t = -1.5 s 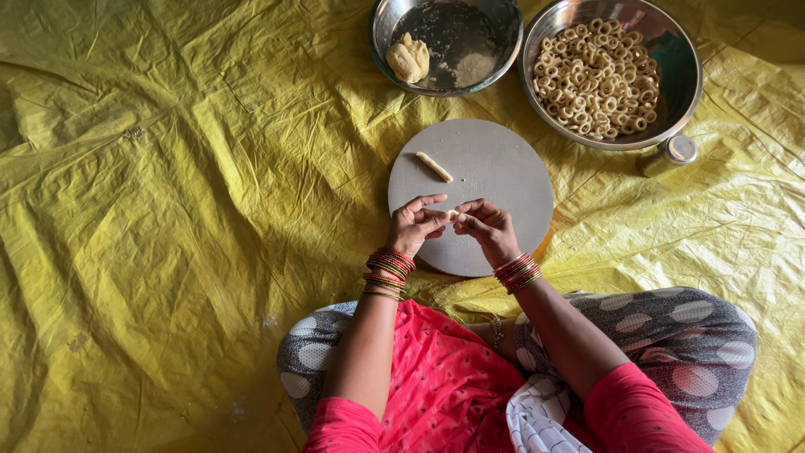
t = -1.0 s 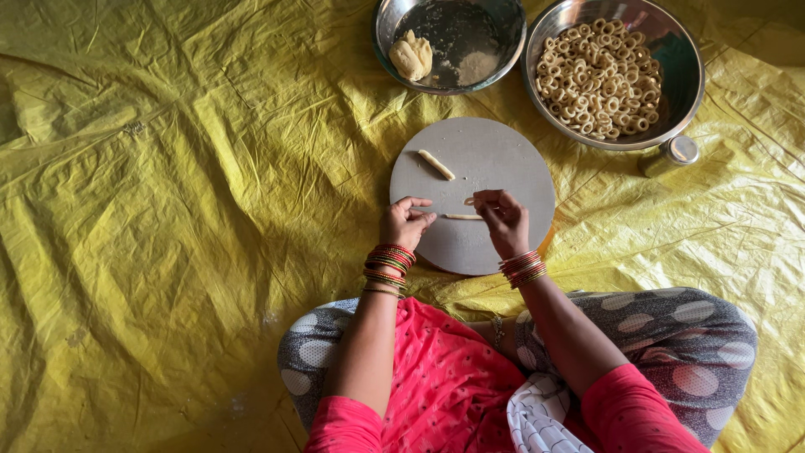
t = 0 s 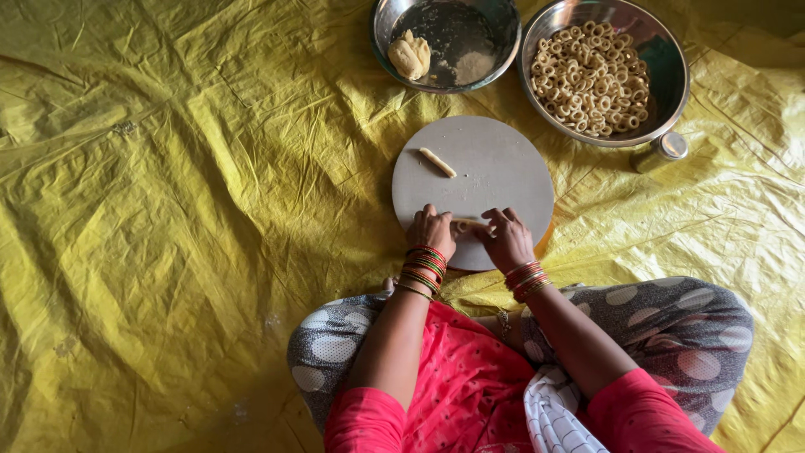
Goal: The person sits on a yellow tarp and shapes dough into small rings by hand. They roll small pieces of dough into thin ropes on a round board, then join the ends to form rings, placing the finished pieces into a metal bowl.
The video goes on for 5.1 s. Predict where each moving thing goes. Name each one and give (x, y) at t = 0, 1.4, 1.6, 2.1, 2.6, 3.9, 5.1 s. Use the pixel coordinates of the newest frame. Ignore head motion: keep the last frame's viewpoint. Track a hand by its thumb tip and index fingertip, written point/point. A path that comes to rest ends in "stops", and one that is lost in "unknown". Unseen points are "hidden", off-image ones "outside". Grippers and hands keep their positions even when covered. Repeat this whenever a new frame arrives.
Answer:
left hand: (447, 234)/(449, 220) (413, 220)/(413, 217) (414, 219)/(415, 213) (403, 186)/(402, 176) (412, 194)/(412, 187) (417, 222)/(409, 190) (413, 223)/(402, 182)
right hand: (477, 229)/(485, 217) (482, 183)/(495, 173) (474, 163)/(506, 140) (441, 189)/(484, 158) (444, 271)/(423, 238) (469, 193)/(506, 157) (424, 235)/(445, 192)

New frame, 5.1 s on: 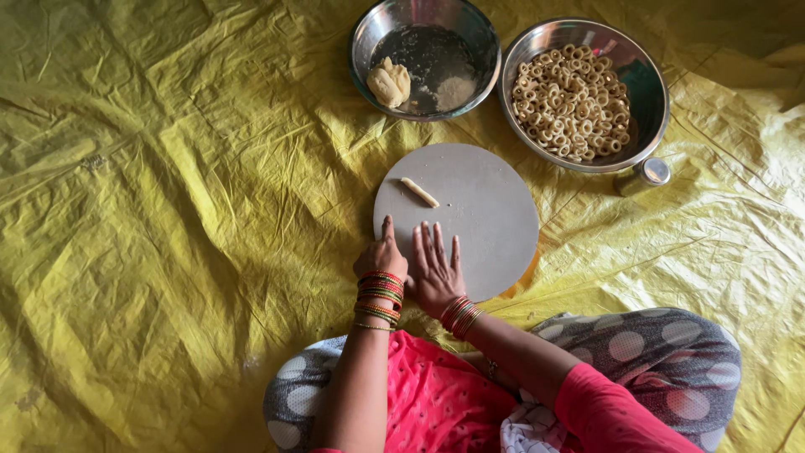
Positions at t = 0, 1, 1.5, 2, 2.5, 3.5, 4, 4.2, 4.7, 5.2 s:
thin dough rope: hidden hidden hidden hidden hidden hidden (473, 235) (454, 255) stops
right hand: (407, 267)/(427, 223) (435, 239)/(474, 207) (419, 243)/(450, 203) (423, 248)/(440, 207) (415, 261)/(440, 216) (415, 264)/(440, 222) (470, 212)/(503, 177) (453, 248)/(476, 207) (461, 249)/(478, 209) (453, 253)/(480, 211)

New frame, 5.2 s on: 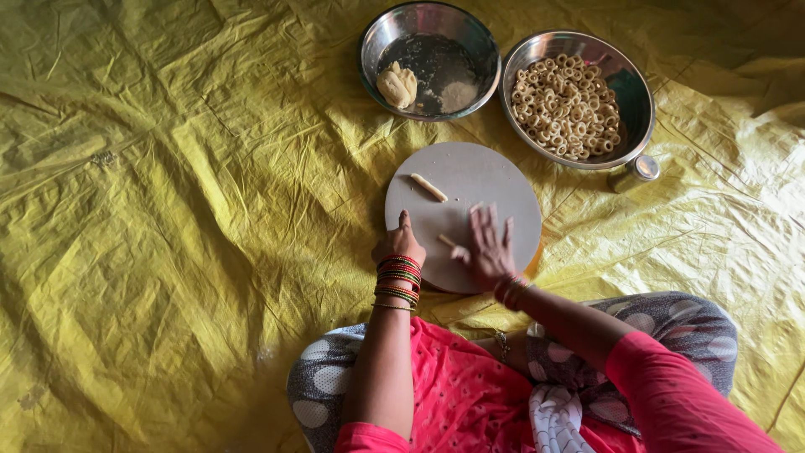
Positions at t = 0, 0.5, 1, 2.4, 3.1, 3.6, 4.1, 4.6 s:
thin dough rope: (455, 247) (454, 250) (482, 217) (447, 257) (470, 252) (466, 254) (464, 260) (467, 233)
left hand: (412, 241)/(400, 208) (413, 242)/(402, 208) (414, 243)/(403, 212) (420, 242)/(403, 209) (414, 241)/(406, 211) (412, 235)/(404, 214) (414, 235)/(404, 212) (383, 225)/(365, 191)
right hand: (455, 244)/(480, 203) (452, 256)/(476, 214) (481, 185)/(515, 156) (428, 245)/(450, 201) (425, 262)/(444, 221) (420, 268)/(437, 225) (417, 274)/(427, 233) (443, 213)/(467, 185)

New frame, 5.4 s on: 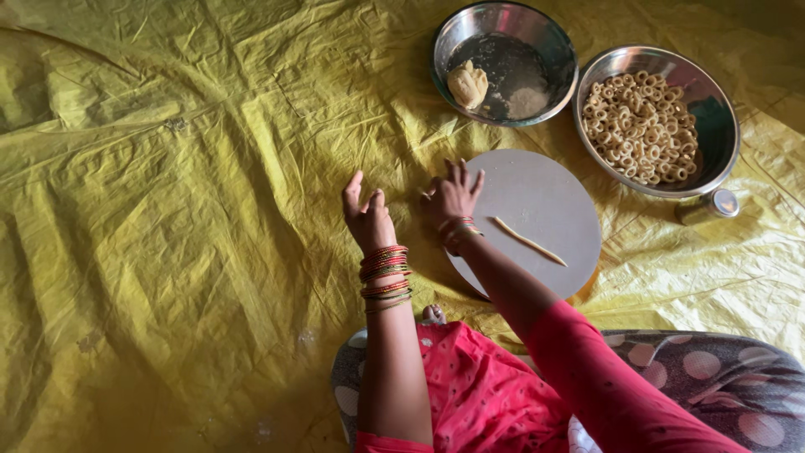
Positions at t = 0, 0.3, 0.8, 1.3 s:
short thick dough log: hidden (443, 190) (523, 192) (587, 275)
left hand: (377, 191)/(360, 172) (392, 186)/(375, 167) (408, 185)/(394, 166) (413, 187)/(403, 171)
right hand: (421, 194)/(431, 191) (463, 185)/(456, 179) (516, 193)/(500, 183) (557, 258)/(532, 244)

